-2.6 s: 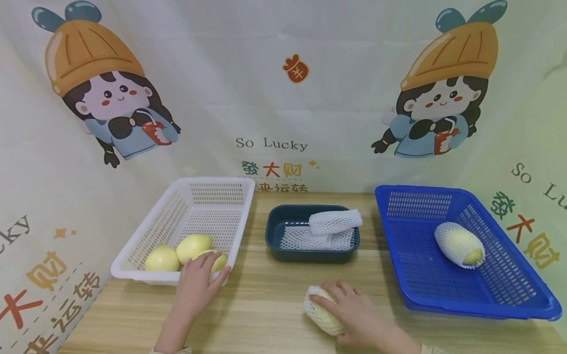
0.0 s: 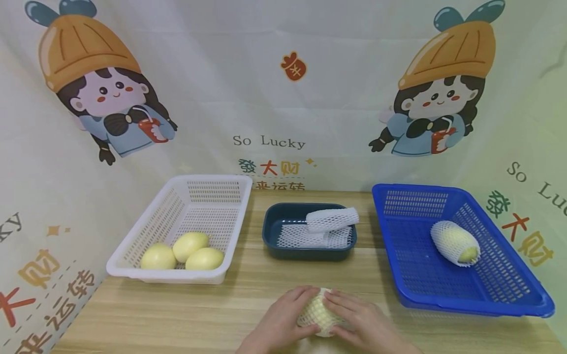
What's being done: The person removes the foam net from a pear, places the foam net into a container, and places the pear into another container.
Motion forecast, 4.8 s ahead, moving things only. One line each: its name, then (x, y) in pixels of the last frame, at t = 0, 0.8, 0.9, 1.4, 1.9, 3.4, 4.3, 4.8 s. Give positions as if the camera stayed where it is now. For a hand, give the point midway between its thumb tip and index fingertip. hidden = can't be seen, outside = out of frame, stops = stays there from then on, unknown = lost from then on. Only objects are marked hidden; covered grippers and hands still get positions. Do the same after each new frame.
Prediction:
left hand: (310, 298) (313, 298) (314, 298) (311, 297) (313, 299) (315, 299) (292, 294) (297, 293)

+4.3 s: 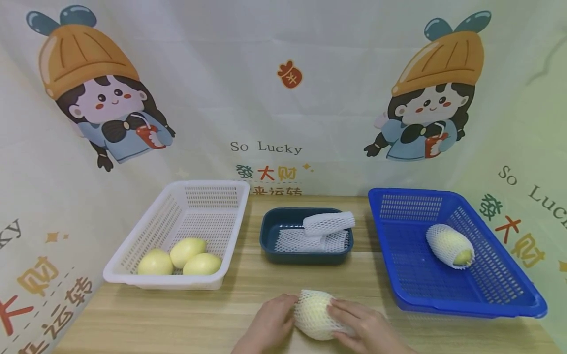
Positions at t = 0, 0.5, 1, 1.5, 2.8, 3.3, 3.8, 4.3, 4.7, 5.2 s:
yellow pear: (316, 316) (319, 316) (319, 318) (320, 318) (290, 298) (255, 275) (207, 238) (186, 226) (180, 228) (177, 234)
white foam net: (317, 314) (319, 315) (323, 318) (326, 318) (331, 295) (330, 267) (324, 249) (308, 215) (295, 198) (288, 204)
left hand: (289, 298) (295, 297) (307, 307) (309, 307) (282, 288) (252, 267) (206, 234) (186, 220) (181, 222) (179, 226)
right hand: (319, 311) (320, 307) (321, 309) (324, 307) (340, 285) (340, 258) (330, 240) (315, 208) (300, 193) (291, 196)

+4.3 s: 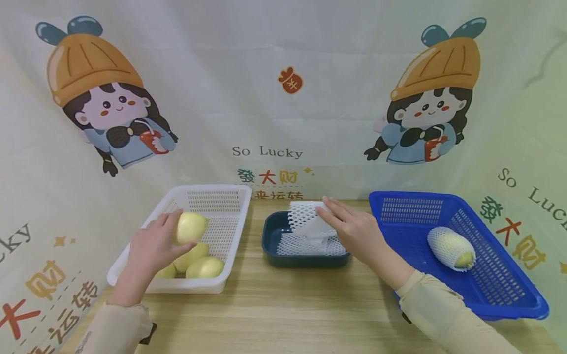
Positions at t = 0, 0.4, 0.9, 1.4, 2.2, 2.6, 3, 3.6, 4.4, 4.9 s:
yellow pear: (189, 229) (183, 232) (180, 238) (178, 234) (212, 229) (218, 232) (220, 234) stops
white foam net: (309, 217) (296, 201) (289, 207) (288, 217) (291, 236) (297, 241) stops
left hand: (189, 224) (184, 226) (181, 230) (180, 227) (213, 223) (219, 226) (224, 229) stops
right hand: (316, 211) (301, 196) (292, 199) (287, 209) (287, 227) (293, 238) (294, 244) stops

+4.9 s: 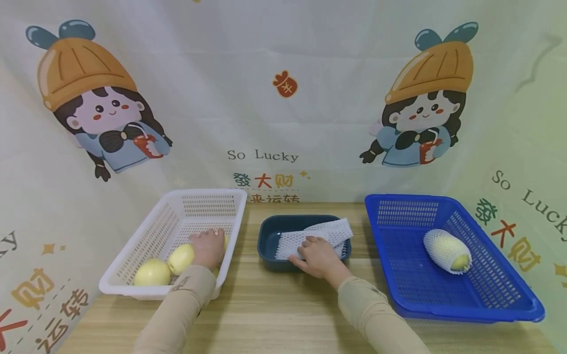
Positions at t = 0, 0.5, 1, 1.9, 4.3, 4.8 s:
yellow pear: (450, 253) (450, 253) (450, 253) (450, 253) hidden (432, 246)
white foam net: (446, 251) (446, 251) (446, 251) (446, 251) hidden (428, 244)
left hand: (218, 235) (220, 228) (224, 226) (221, 261) stops
right hand: (288, 251) (285, 238) (297, 228) (387, 190) unknown

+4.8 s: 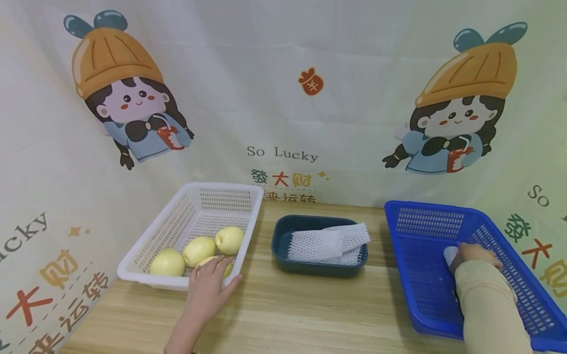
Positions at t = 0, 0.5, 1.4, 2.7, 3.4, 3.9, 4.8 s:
yellow pear: (457, 260) (454, 251) (405, 232) (319, 323) (319, 319) (324, 316) (324, 316)
white foam net: (452, 257) (449, 248) (399, 229) (314, 322) (315, 318) (323, 317) (324, 318)
left hand: (234, 261) (234, 261) (234, 260) (252, 261) (307, 301) (310, 303) (312, 303)
right hand: (440, 253) (434, 242) (386, 229) (309, 315) (311, 312) (324, 307) (324, 308)

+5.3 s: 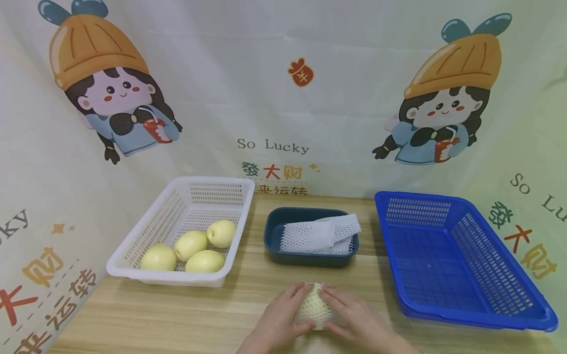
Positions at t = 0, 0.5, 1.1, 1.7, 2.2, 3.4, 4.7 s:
left hand: (305, 293) (307, 294) (307, 294) (292, 291) (291, 287) (290, 286) (300, 295)

